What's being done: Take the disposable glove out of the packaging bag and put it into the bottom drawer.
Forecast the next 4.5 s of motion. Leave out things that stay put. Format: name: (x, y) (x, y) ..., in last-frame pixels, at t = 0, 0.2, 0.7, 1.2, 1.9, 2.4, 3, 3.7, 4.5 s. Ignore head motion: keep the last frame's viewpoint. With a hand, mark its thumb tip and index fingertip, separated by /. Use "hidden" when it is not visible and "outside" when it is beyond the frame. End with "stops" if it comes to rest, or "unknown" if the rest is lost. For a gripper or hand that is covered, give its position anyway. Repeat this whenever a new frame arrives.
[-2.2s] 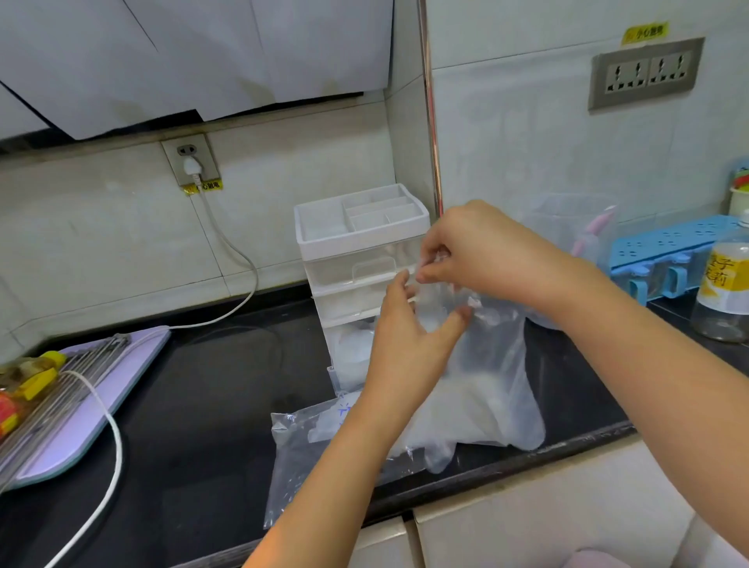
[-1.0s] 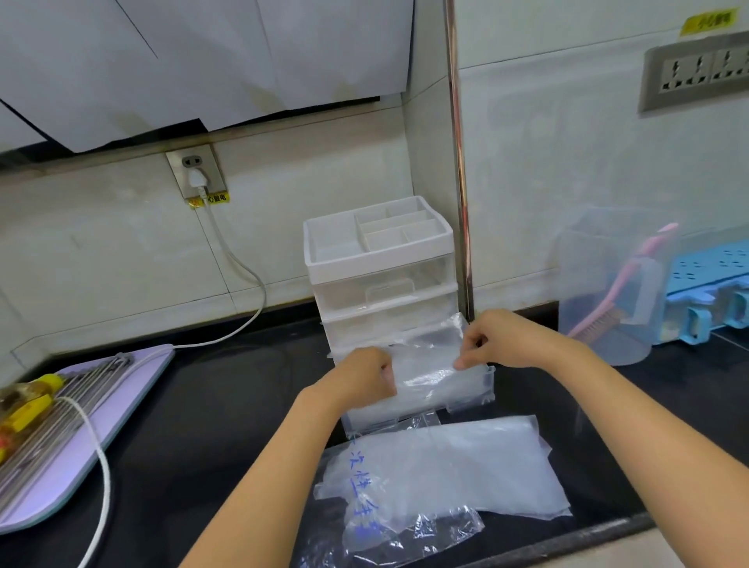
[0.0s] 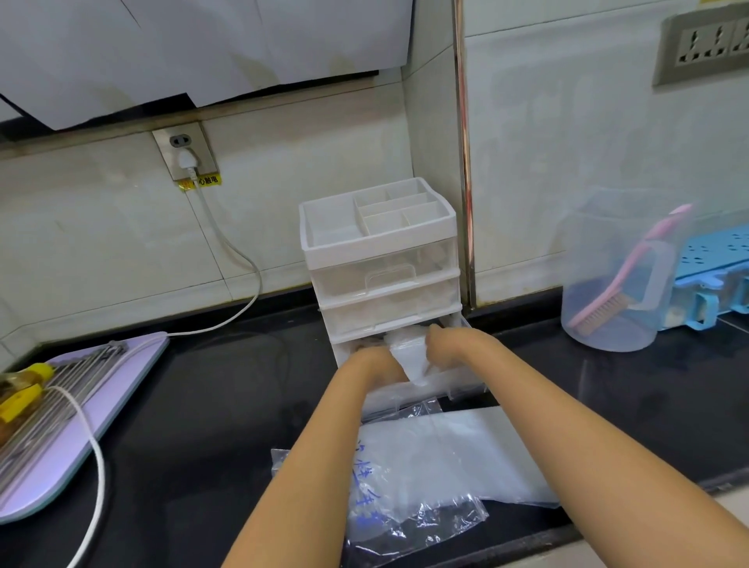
clear disposable glove: (408, 357) (407, 357) (414, 379) (414, 379) (414, 379) (414, 379) (414, 379) hidden hidden
clear disposable glove: hidden hidden hidden hidden hidden hidden (483, 420) (450, 319) (421, 345)
left hand: (407, 380)/(392, 372) (411, 382)/(391, 367) (412, 354)/(392, 334) (504, 500)/(494, 438) (516, 530)/(495, 497) (485, 473)/(487, 488) (474, 478)/(451, 438) (438, 343)/(396, 316) (397, 364)/(396, 365)
right hand: (438, 357)/(435, 346) (432, 350)/(432, 348) (471, 366)/(458, 358) (522, 491)/(519, 425) (523, 480)/(514, 487) (554, 497)/(510, 463) (505, 352)/(490, 357) (417, 255)/(427, 256) (464, 350)/(456, 346)

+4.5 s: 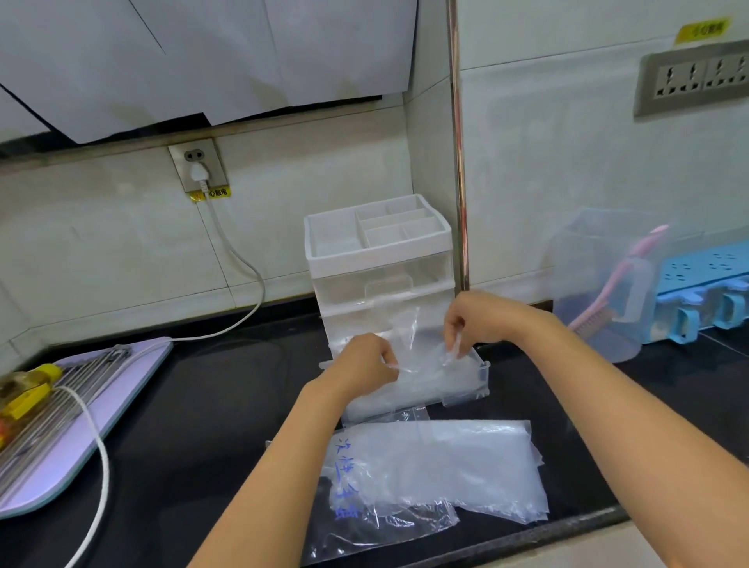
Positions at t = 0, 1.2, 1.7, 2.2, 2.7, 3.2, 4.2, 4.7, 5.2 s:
clear disposable glove: (415, 349) (407, 363) (410, 386) (410, 386) (410, 386) (410, 386) (410, 386) hidden hidden
clear disposable glove: hidden hidden hidden hidden hidden hidden (485, 358) (462, 352) (400, 363)
left hand: (394, 368)/(393, 370) (404, 397)/(385, 375) (398, 359)/(387, 365) (497, 495)/(485, 437) (501, 518)/(484, 469) (494, 487)/(482, 467) (470, 471)/(451, 426) (473, 353)/(437, 324) (375, 326)/(393, 334)
right hand: (457, 357)/(449, 352) (417, 367)/(419, 342) (441, 352)/(429, 346) (499, 498)/(485, 437) (512, 487)/(517, 515) (489, 442)/(494, 456) (540, 278)/(509, 273) (452, 287)/(457, 301) (446, 284)/(406, 276)

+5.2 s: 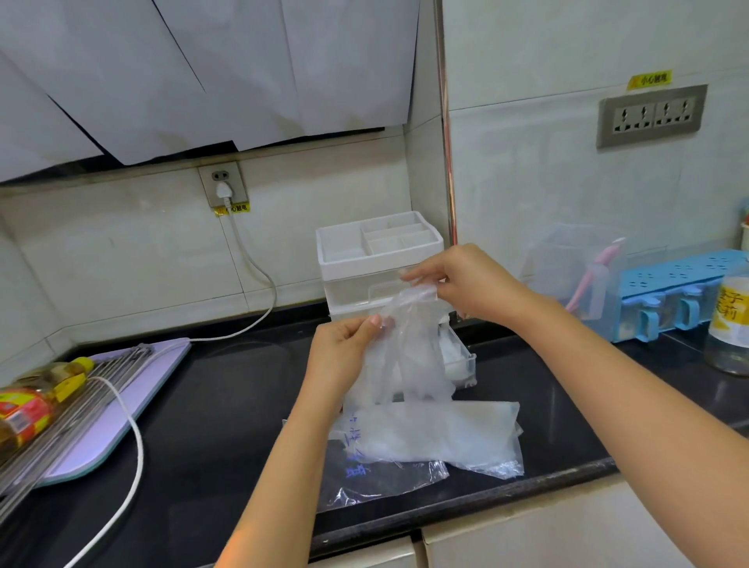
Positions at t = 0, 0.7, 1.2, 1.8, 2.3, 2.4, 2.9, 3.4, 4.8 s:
clear disposable glove: (398, 345) (393, 322) (410, 307) (414, 359) (418, 360) (417, 363) (402, 365) (416, 364) (416, 364)
clear disposable glove: hidden (496, 387) (455, 389) (455, 389) (455, 389) (455, 389) (455, 389) (455, 389) (486, 404)
left hand: (378, 315)/(392, 321) (355, 288)/(362, 321) (408, 290)/(408, 281) (406, 335)/(404, 334) (394, 365)/(396, 367) (396, 364)/(399, 365) (387, 386)/(379, 365) (401, 367)/(381, 358) (438, 366)/(441, 351)
right hand: (436, 282)/(403, 276) (556, 395)/(515, 413) (464, 254)/(435, 299) (434, 328)/(432, 325) (440, 328)/(439, 318) (427, 330)/(419, 329) (433, 373)/(406, 347) (440, 336)/(426, 334) (460, 375)/(460, 350)

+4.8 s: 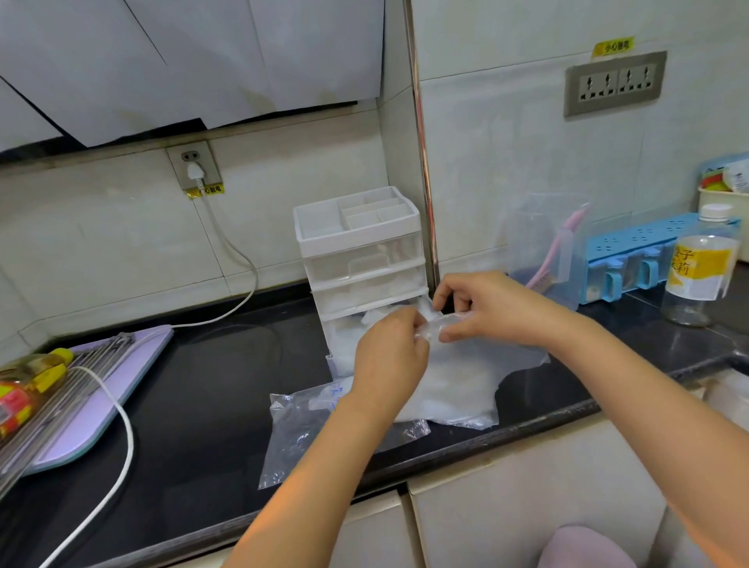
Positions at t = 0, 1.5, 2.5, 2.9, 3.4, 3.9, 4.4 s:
clear disposable glove: (462, 363) (400, 328) (385, 334) (395, 332) (384, 331) stops
left hand: (416, 331)/(419, 317) (382, 339)/(367, 344) (364, 356)/(362, 338) (360, 352)/(362, 339) (425, 376)/(427, 352) (448, 428)/(440, 394) (432, 405)/(430, 397)
right hand: (436, 336)/(436, 313) (395, 293)/(377, 299) (410, 331)/(404, 326) (408, 305)/(396, 303) (453, 392)/(455, 355) (463, 414)/(457, 416) (445, 376)/(444, 382)

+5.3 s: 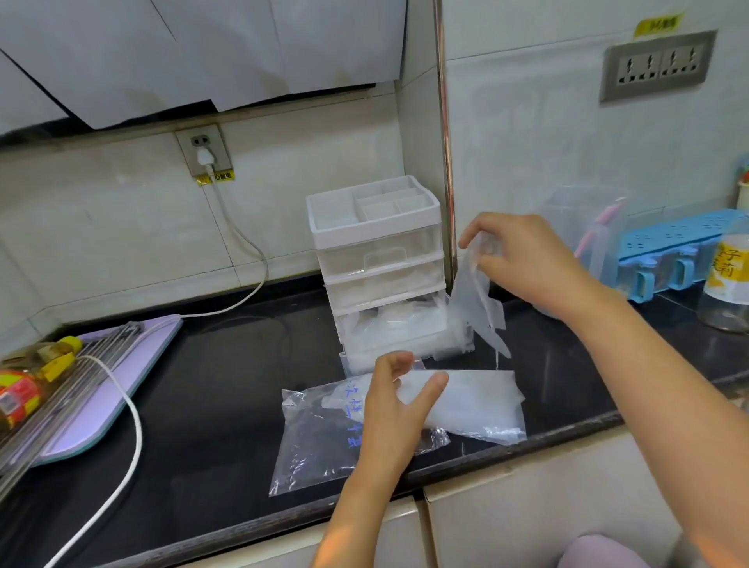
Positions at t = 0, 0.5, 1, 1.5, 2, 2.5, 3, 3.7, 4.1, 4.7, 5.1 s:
clear disposable glove: (476, 295) (438, 304) (387, 290) (401, 292) (403, 329) (402, 337) (400, 329) stops
left hand: (449, 372)/(420, 353) (411, 313)/(416, 311) (352, 258)/(354, 263) (384, 304)/(384, 303) (391, 338)/(381, 341) (390, 345)/(388, 339) (393, 351)/(384, 341) (439, 384)/(437, 368) (463, 430)/(442, 383) (480, 431)/(461, 386) (497, 423)/(474, 385)
right hand: (476, 246)/(457, 240) (423, 277)/(451, 270) (412, 250)/(436, 241) (450, 272)/(427, 278) (416, 314)/(397, 320) (421, 335)/(388, 328) (423, 314)/(409, 311) (472, 377)/(463, 363) (481, 413)/(483, 374) (482, 379)/(479, 380) (482, 362)/(483, 374)

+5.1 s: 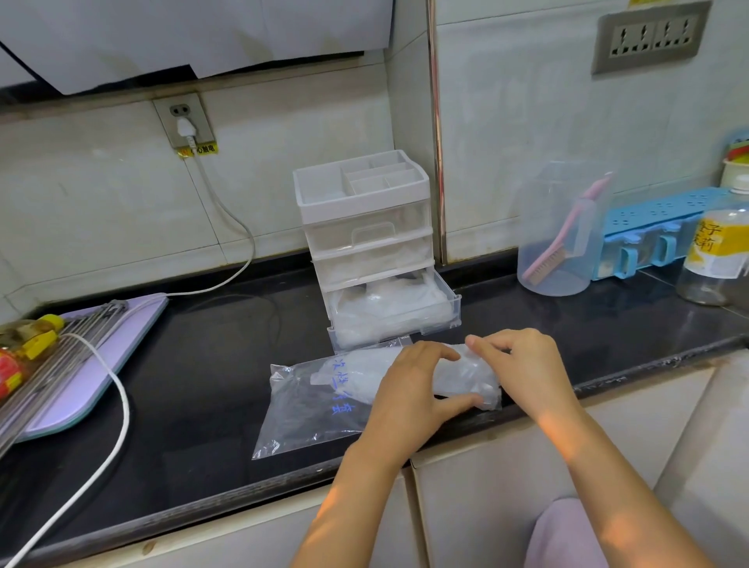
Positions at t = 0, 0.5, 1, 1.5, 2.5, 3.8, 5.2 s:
clear disposable glove: (459, 372) (458, 351) (453, 248) (445, 256) (400, 296) (386, 304) (389, 306)
left hand: (481, 394)/(461, 358) (445, 350)/(443, 345) (452, 340)/(397, 300) (412, 271)/(410, 273) (374, 304)/(366, 307) (394, 319)/(377, 296) (465, 407)/(460, 374)
right hand: (469, 336)/(469, 348) (461, 344)/(452, 318) (469, 190)/(442, 193) (408, 217)/(438, 216) (449, 268)/(431, 279) (406, 298)/(407, 289) (475, 394)/(468, 389)

